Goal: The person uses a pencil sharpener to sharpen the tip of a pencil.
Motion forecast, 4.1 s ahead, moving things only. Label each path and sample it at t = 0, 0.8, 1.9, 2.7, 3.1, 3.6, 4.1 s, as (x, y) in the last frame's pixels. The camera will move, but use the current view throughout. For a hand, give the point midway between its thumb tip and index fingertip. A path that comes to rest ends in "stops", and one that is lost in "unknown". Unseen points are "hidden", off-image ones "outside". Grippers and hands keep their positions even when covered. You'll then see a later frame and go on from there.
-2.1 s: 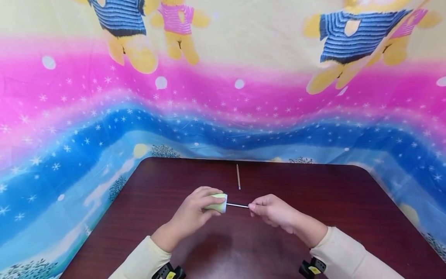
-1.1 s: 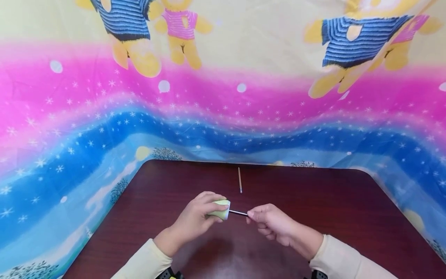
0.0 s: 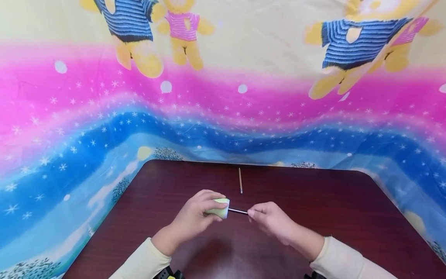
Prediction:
right hand: (250, 221) (251, 209) (248, 209) (250, 222) (248, 213) (251, 212) (251, 219)

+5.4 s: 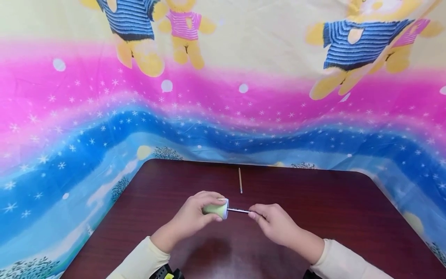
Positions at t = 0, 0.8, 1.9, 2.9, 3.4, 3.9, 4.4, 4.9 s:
right hand: (250, 215) (252, 209) (251, 210) (252, 223) (253, 215) (251, 224) (251, 221) (253, 213)

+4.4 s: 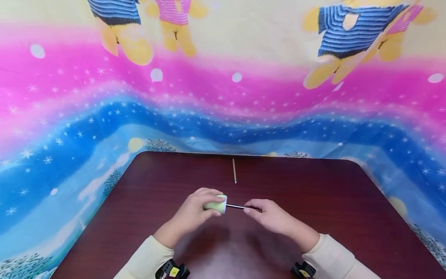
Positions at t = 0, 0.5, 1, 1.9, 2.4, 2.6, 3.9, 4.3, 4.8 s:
light green pencil sharpener: (216, 203) (215, 201) (217, 202) (217, 201) (202, 193) (203, 189) (206, 192) stops
black and white striped pencil: (243, 207) (243, 202) (243, 206) (245, 206) (250, 206) (251, 200) (265, 179) (267, 180) (268, 181)
left hand: (226, 207) (224, 204) (225, 206) (226, 207) (213, 198) (210, 193) (214, 195) stops
right hand: (246, 212) (248, 204) (248, 210) (251, 212) (260, 212) (262, 209) (273, 188) stops

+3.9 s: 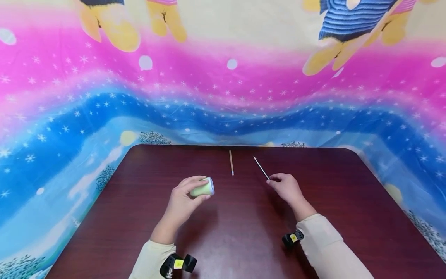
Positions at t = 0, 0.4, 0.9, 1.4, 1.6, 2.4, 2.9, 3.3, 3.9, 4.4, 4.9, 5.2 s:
light green pencil sharpener: (203, 188) (202, 189) (203, 190) (203, 189) (202, 189) (198, 189) (196, 190) stops
right hand: (271, 181) (272, 180) (273, 180) (273, 181) (273, 182) (273, 182) (269, 173) (257, 169) (246, 167) (243, 168) (239, 168) (238, 168)

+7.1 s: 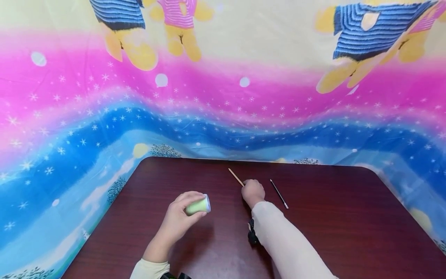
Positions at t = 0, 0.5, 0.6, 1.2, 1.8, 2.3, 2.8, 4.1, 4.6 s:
light green pencil sharpener: (199, 205) (199, 205) (198, 206) (203, 207) (209, 209) (213, 210) (215, 213) (220, 218) (218, 216)
yellow pencil: (238, 180) (242, 181) (242, 181) (246, 183) (258, 193) (265, 206) (263, 216) (254, 217) (252, 216)
left hand: (207, 206) (208, 206) (208, 206) (213, 208) (219, 210) (223, 212) (225, 216) (231, 221) (229, 218)
right hand: (246, 186) (248, 188) (248, 188) (255, 190) (270, 201) (281, 213) (281, 222) (269, 217) (264, 216)

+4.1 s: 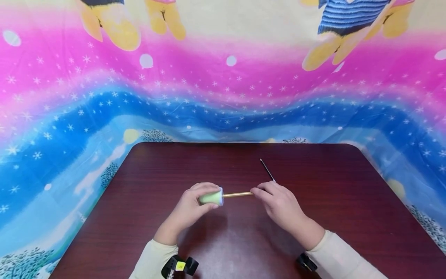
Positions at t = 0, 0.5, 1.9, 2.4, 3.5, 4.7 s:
light green pencil sharpener: (211, 197) (209, 195) (206, 193) (207, 193) (205, 190) (209, 186)
left hand: (221, 199) (220, 196) (216, 195) (217, 195) (214, 193) (217, 190)
right hand: (257, 193) (252, 192) (251, 192) (251, 205) (250, 203) (251, 199)

